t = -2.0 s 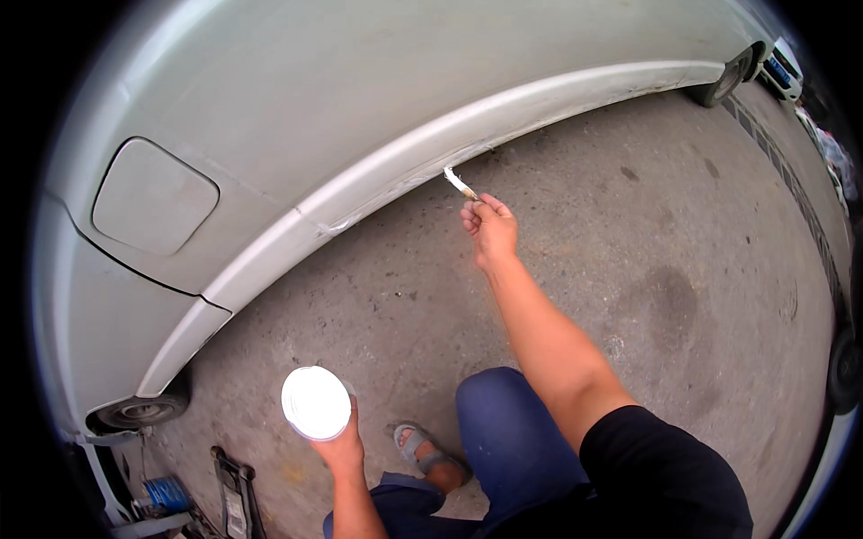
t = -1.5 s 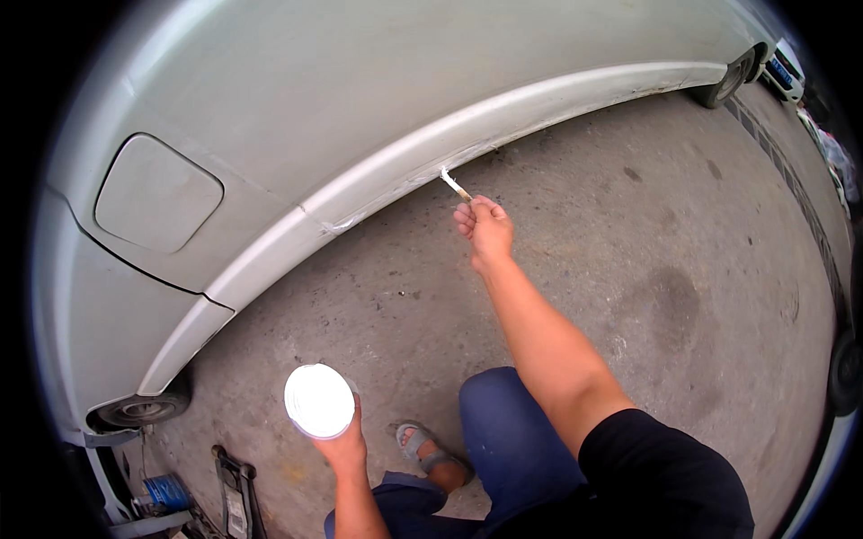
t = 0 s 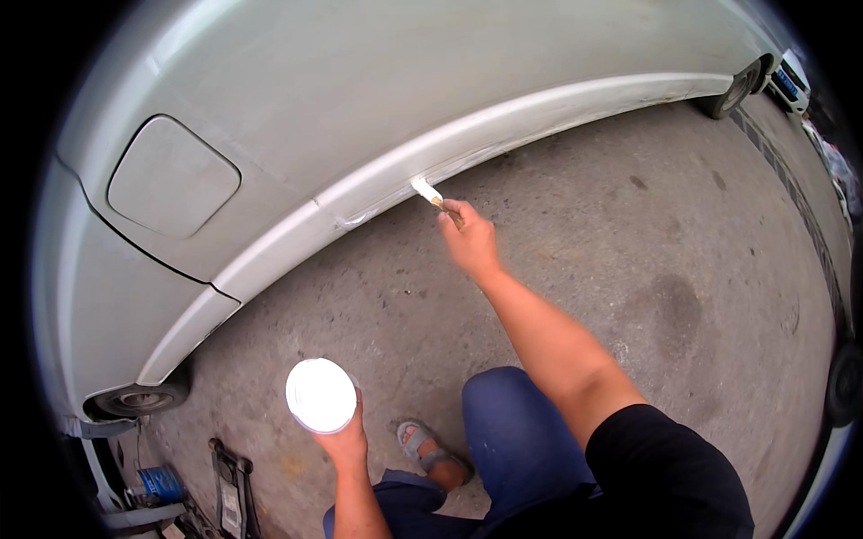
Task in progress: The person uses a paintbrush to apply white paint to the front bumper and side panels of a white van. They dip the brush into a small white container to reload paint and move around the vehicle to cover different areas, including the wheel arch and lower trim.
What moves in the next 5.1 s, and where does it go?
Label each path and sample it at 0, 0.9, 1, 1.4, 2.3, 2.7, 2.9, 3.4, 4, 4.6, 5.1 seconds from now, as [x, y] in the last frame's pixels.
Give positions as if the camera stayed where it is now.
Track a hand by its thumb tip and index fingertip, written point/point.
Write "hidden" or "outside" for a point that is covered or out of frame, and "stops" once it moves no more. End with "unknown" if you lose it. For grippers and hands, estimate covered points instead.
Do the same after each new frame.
small paintbrush: [436, 201] [455, 193] [465, 188] [470, 187] [510, 163] [477, 188] [491, 182] [431, 211] [386, 232] [372, 233] [359, 225]
right hand: [447, 213]/[451, 204] [467, 203]/[470, 194] [475, 199]/[478, 191] [476, 197]/[480, 190] [515, 175]/[518, 168] [503, 190]/[499, 189] [498, 190]/[496, 188] [446, 215]/[441, 219] [410, 255]/[394, 240] [404, 253]/[384, 242] [390, 240]/[375, 229]

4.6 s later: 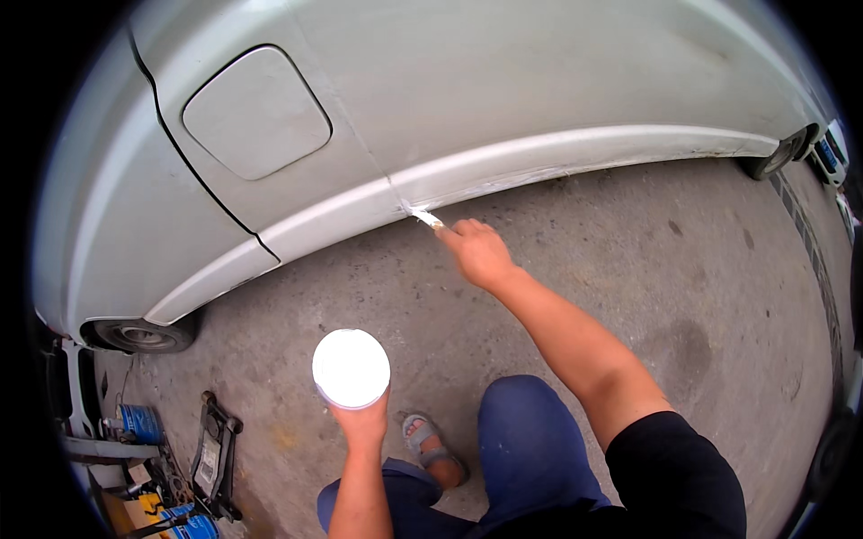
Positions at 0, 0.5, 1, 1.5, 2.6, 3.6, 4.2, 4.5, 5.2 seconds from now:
small white paint container: [351, 369] [350, 369] [350, 367] [350, 366] [348, 367] [355, 362] [368, 419] outside hidden
small paintbrush: [434, 222] [425, 211] [427, 218] [425, 221] [414, 222] [457, 212] [612, 381] [669, 413] [750, 402]
left hand: [386, 378]/[343, 357] [385, 378]/[344, 356] [386, 376]/[343, 354] [386, 376]/[341, 353] [382, 375]/[337, 352] [390, 371]/[353, 350] [393, 433]/[354, 406] outside unknown
right hand: [461, 248]/[444, 233] [451, 232]/[439, 218] [451, 235]/[441, 223] [446, 237]/[435, 225] [437, 238]/[427, 228] [479, 233]/[468, 220] [621, 395]/[617, 384] [678, 427]/[674, 416] [745, 418]/[743, 406]

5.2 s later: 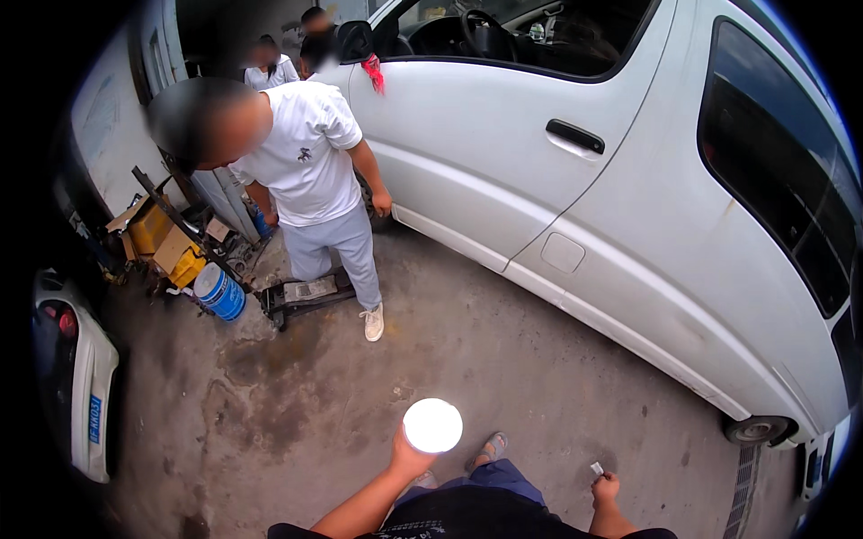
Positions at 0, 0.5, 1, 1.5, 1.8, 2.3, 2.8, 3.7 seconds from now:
small white paint container: [433, 426] [404, 477] [480, 503] [469, 506] [413, 517] [370, 513] [384, 502] outside
small paintbrush: [599, 470] [587, 522] outside [592, 513] [584, 489] [561, 457] [549, 418] [540, 439]
left hand: [438, 444]/[416, 414] [423, 491]/[403, 468] [499, 513]/[486, 492] [486, 519]/[465, 502] [438, 527]/[410, 513] [398, 515]/[365, 501] [412, 497]/[376, 493] outside
right hand: [593, 476]/[595, 471] [586, 528]/[589, 525] outside [591, 515]/[593, 512] [587, 494]/[587, 491] [571, 462]/[571, 458] [555, 421]/[554, 419] [546, 447]/[547, 441]

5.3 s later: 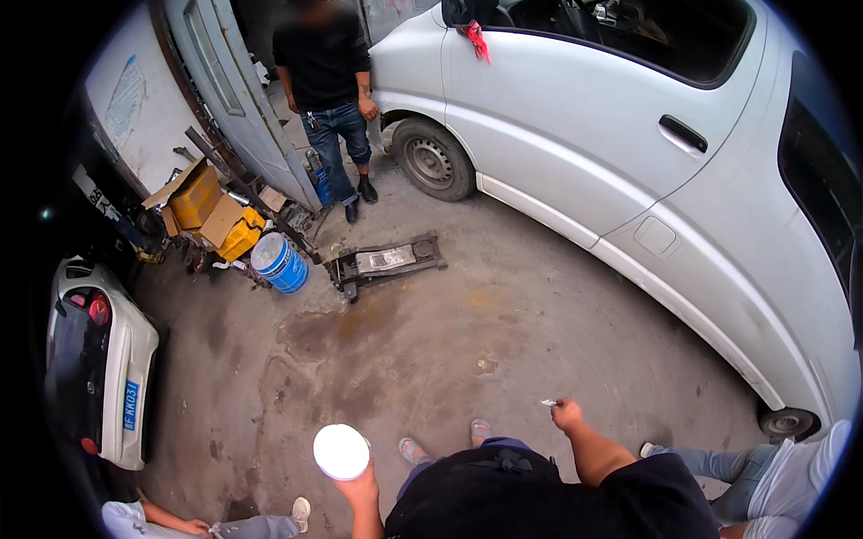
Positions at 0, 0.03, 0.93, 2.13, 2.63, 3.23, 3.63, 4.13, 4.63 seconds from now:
small white paint container: [341, 451] [341, 446] [375, 361] [383, 367] [388, 366] [384, 366] [388, 372] [374, 377] [399, 364]
small paintbrush: [552, 403] [553, 408] [526, 522] [547, 498] [539, 505] stops
left hand: [370, 452]/[342, 442] [370, 447]/[342, 436] [391, 381]/[384, 352] [395, 389]/[387, 361] [400, 387]/[393, 358] [399, 386]/[393, 358] [400, 392]/[392, 363] [388, 398]/[374, 372] [406, 393]/[394, 356]
right hand: [556, 409]/[559, 403] [558, 412]/[561, 406] [524, 525]/[527, 524] [544, 505]/[547, 504] [536, 509]/[539, 508] [527, 511]/[529, 511] [532, 510]/[534, 510] [537, 506]/[536, 506] [535, 503]/[540, 502]

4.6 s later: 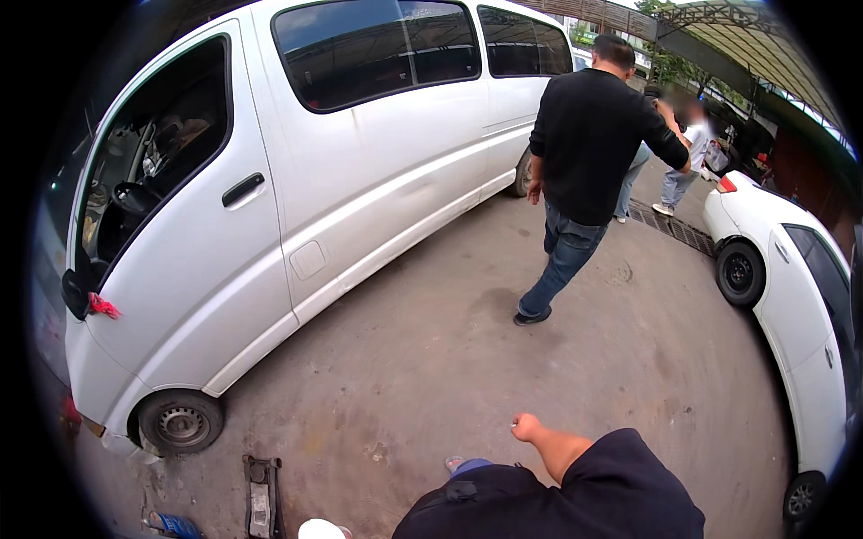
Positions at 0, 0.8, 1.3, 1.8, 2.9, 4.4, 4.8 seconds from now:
small white paint container: [321, 530] [337, 485] [337, 489] hidden [348, 445] [369, 488] [326, 524]
small paintbrush: [514, 423] hidden hidden hidden hidden [527, 397] [470, 404]
left hand: [349, 532]/[314, 531] [363, 482]/[329, 473] [359, 484]/[330, 473] unknown
right hand: [512, 429]/[513, 424] [546, 438]/[549, 435] [567, 457]/[570, 452] [557, 431]/[559, 428] [558, 432]/[561, 430] [530, 394]/[529, 394] [504, 399]/[502, 395]

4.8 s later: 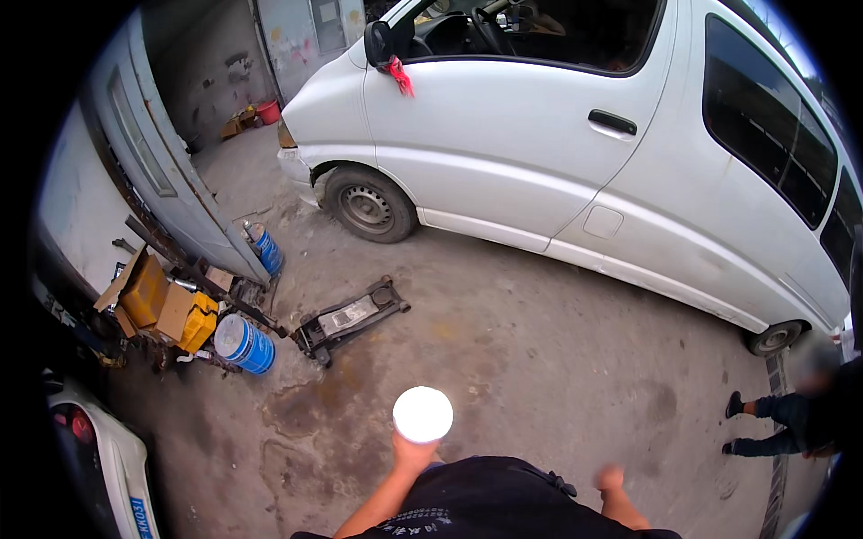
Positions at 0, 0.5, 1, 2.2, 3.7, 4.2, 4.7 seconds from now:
small white paint container: [422, 415] [336, 382] [298, 328] [246, 246] [229, 171] [232, 155] [236, 148]
small paintbrush: [585, 449] [549, 390] [508, 327] hidden hidden hidden hidden
left hand: [441, 432]/[422, 411] [352, 395]/[334, 380] [318, 327]/[296, 323] [258, 243]/[246, 244] [238, 168]/[232, 171] [239, 154]/[234, 155] [243, 147]/[238, 147]
right hand: [602, 474]/[604, 470] [567, 436]/[566, 437] [510, 327]/[512, 327] [425, 262]/[427, 263] [362, 221]/[360, 224] [336, 207]/[336, 210] [306, 207]/[305, 210]

